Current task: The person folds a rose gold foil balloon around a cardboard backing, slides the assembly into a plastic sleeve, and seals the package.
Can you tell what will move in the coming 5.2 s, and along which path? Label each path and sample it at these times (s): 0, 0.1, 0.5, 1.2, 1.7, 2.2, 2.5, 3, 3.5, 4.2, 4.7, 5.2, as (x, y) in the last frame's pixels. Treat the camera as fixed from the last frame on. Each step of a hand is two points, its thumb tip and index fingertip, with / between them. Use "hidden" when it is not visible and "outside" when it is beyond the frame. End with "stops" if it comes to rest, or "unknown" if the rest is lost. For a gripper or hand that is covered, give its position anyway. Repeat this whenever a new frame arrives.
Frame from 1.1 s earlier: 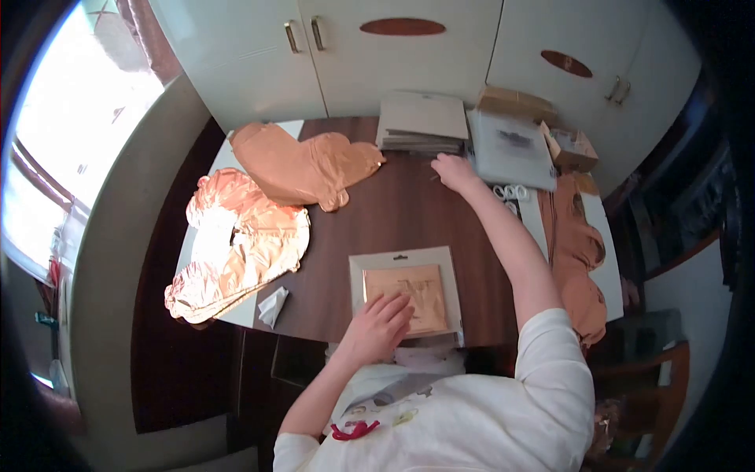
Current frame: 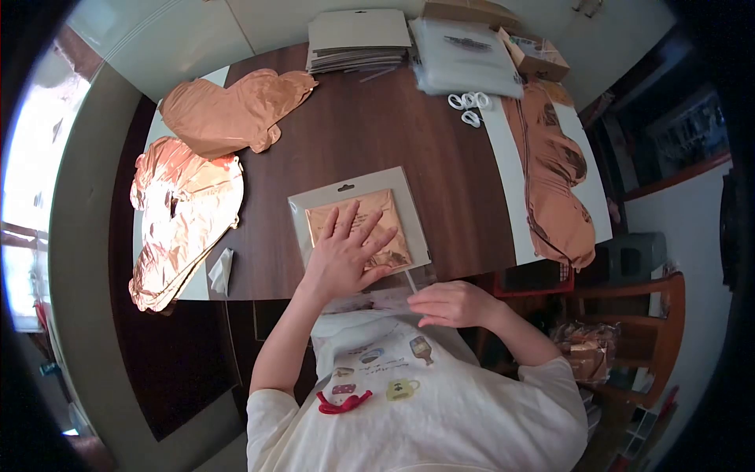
plastic sleeve with folded rose gold balloon and cardboard backing: (358, 230) (358, 230) (357, 229) (355, 230) (355, 231) (354, 230) (353, 230) (355, 229) (353, 221) (356, 203) (358, 204) (364, 227)
thin translucent straw: (412, 282) (416, 279) (419, 263) hidden hidden hidden hidden hidden hidden hidden hidden hidden
right hand: (422, 326)/(417, 308) (424, 322)/(421, 305) (424, 283)/(418, 264) (411, 268)/(410, 257) (407, 267)/(395, 258) (401, 264)/(391, 253) (396, 264)/(387, 252) (419, 259)/(412, 248) (413, 250)/(409, 238) (327, 287)/(332, 279) (336, 288)/(342, 282) (579, 221)/(576, 214)

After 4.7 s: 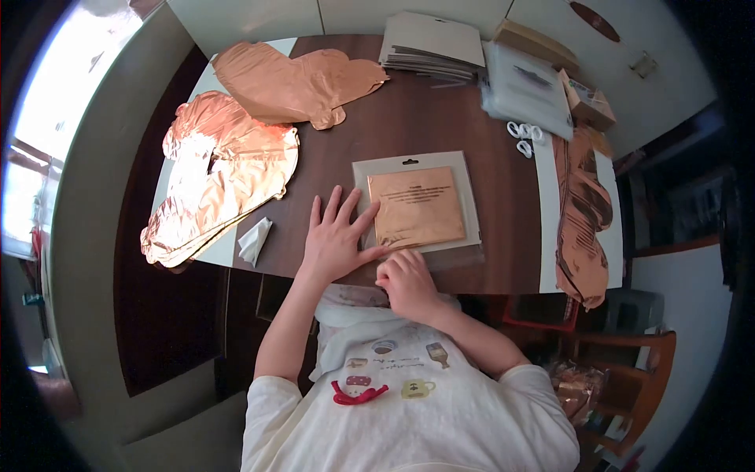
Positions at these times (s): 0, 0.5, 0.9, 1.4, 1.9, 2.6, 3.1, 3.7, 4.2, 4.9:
plastic sleeve with folded rose gold balloon and cardboard backing: (415, 204) (415, 227) (415, 228) (413, 235) (414, 235) (412, 233) (414, 234) (417, 251) (415, 252) (441, 216)
thin translucent straw: hidden hidden hidden (462, 243) (462, 243) (459, 243) (462, 242) (467, 264) hidden hidden
left hand: (385, 250)/(377, 201) (377, 271)/(375, 221) (374, 311)/(384, 262) (365, 288)/(374, 273) (365, 269)/(357, 279) (420, 305)/(417, 261) (376, 303)/(361, 259) (359, 291)/(363, 276) (337, 298)/(335, 285) (353, 265)/(337, 234)
right hand: (376, 281)/(384, 276) (603, 263)/(601, 256) (468, 304)/(473, 266) (466, 292)/(470, 276) (466, 274)/(472, 277) (449, 290)/(437, 273) (469, 286)/(455, 274) (467, 299)/(466, 301) (470, 288)/(485, 268) (514, 214)/(507, 199)

